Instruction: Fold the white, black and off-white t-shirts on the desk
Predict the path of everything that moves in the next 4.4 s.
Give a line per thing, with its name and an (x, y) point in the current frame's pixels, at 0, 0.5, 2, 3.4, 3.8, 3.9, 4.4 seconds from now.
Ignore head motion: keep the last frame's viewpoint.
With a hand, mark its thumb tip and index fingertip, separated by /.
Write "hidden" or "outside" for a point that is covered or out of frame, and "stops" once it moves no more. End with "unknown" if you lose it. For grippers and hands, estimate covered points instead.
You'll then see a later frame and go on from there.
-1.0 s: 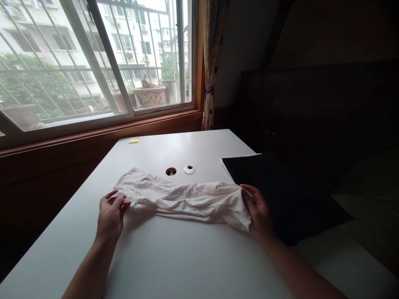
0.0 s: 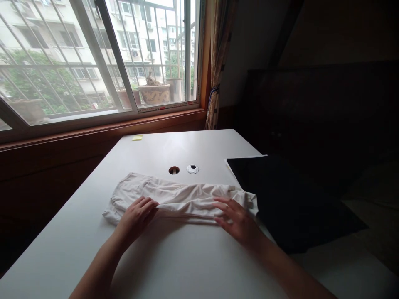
white t-shirt: (182, 202) (185, 207) (180, 230) (187, 217) (171, 254) stops
left hand: (156, 209)/(160, 210) (129, 205)/(130, 205) (154, 207)/(157, 198) (126, 228)/(130, 229) (95, 260)/(94, 262) (115, 253)/(121, 249) (155, 251)/(163, 229)
right hand: (220, 217)/(212, 206) (223, 222)/(216, 220) (187, 179)/(188, 178) (242, 201)/(234, 198) (246, 232)/(240, 233) (226, 224)/(222, 225) (197, 229)/(188, 224)

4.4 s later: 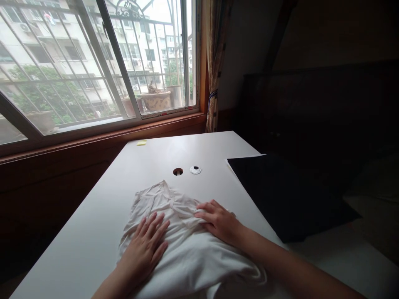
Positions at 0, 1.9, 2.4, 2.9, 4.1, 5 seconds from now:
white t-shirt: (182, 245) (179, 237) (182, 235) (181, 236) (182, 226) (184, 224)
left hand: (165, 244)/(171, 224) (112, 208)/(113, 202) (153, 201)/(152, 190) (158, 197)/(156, 187) (161, 186)/(158, 177) (161, 182)/(158, 173)
right hand: (203, 223)/(194, 219) (236, 183)/(237, 187) (243, 184)/(240, 178) (194, 186)/(189, 181) (193, 179)/(190, 169) (200, 171)/(199, 167)

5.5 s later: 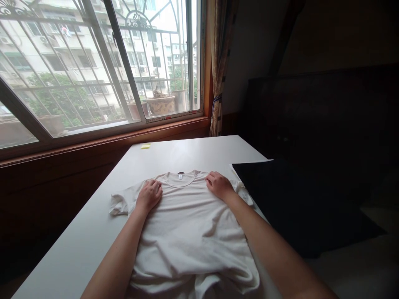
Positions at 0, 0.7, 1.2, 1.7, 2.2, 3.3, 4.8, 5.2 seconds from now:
white t-shirt: (188, 233) (185, 231) (186, 216) (184, 209) (182, 210) (185, 232) (183, 245) (180, 247)
left hand: (161, 187)/(162, 186) (163, 204)/(165, 195) (167, 202)/(169, 190) (161, 191)/(165, 185) (174, 250)/(182, 238) (87, 276)/(91, 297) (148, 226)/(148, 210) (138, 236)/(141, 220)
right hand: (208, 180)/(207, 181) (211, 187)/(207, 180) (210, 178)/(204, 174) (195, 260)/(192, 244) (218, 224)/(215, 225) (267, 240)/(253, 246) (227, 219)/(222, 205) (230, 217)/(227, 204)

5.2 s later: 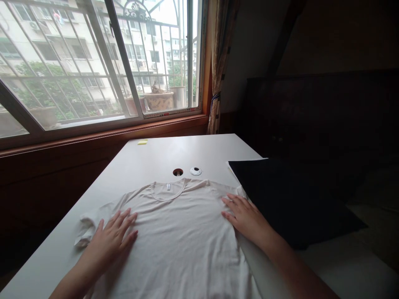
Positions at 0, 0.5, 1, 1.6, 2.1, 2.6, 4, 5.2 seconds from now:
white t-shirt: (175, 241) (176, 240) (177, 234) (177, 233) stops
left hand: (133, 230)/(136, 215) (156, 194)/(153, 184) (154, 194)/(150, 183) (153, 194)/(150, 184) (153, 196)/(155, 189) (153, 197)/(152, 186) (149, 194)/(147, 183) (161, 185)/(162, 185)
right hand: (225, 212)/(223, 200) (187, 196)/(187, 183) (190, 190)/(190, 178) (191, 192)/(191, 180) (191, 194)/(185, 187) (190, 195)/(184, 189) (207, 182)/(204, 176) (212, 179)/(210, 174)

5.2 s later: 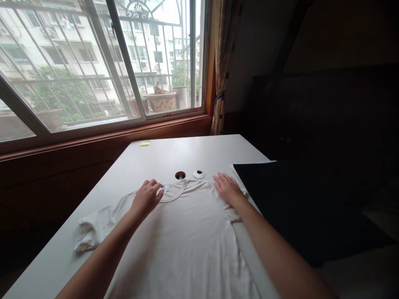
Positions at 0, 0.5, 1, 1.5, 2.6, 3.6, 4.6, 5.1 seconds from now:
white t-shirt: (176, 241) (174, 240) (170, 239) (170, 239) (166, 241) stops
left hand: (163, 190)/(164, 189) (185, 181)/(184, 184) (180, 178)/(179, 180) (199, 192)/(200, 186) (196, 192)/(195, 181) (195, 192)/(195, 181) (195, 192)/(196, 181) (227, 197)/(229, 187)
right hand: (216, 184)/(214, 177) (215, 184)/(214, 178) (217, 182)/(218, 179) (222, 184)/(225, 183) (220, 184)/(219, 177) (245, 209)/(240, 211) (238, 211)/(239, 216) (238, 212)/(240, 216)

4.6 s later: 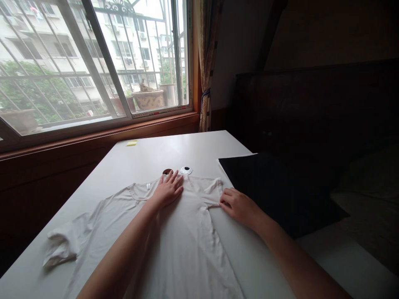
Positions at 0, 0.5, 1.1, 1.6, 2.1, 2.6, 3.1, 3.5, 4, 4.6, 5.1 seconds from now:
white t-shirt: (152, 238) (150, 238) (148, 235) (151, 238) (156, 241) (161, 242) (170, 237) (171, 237) stops
left hand: (182, 188)/(183, 177) (212, 190)/(214, 180) (217, 194)/(222, 184) (199, 182)/(203, 175) (138, 210)/(138, 195) (134, 210)/(132, 197) (142, 204)/(141, 193) (86, 229)/(86, 222) (87, 235)/(84, 226) (77, 244)/(77, 236) (112, 217)/(114, 203)
right hand: (222, 202)/(222, 206) (221, 203)/(223, 206) (222, 203)/(224, 207) (222, 201)/(229, 208) (214, 197)/(212, 196) (173, 199)/(175, 185) (185, 191)/(185, 178) (186, 191)/(186, 179) unknown

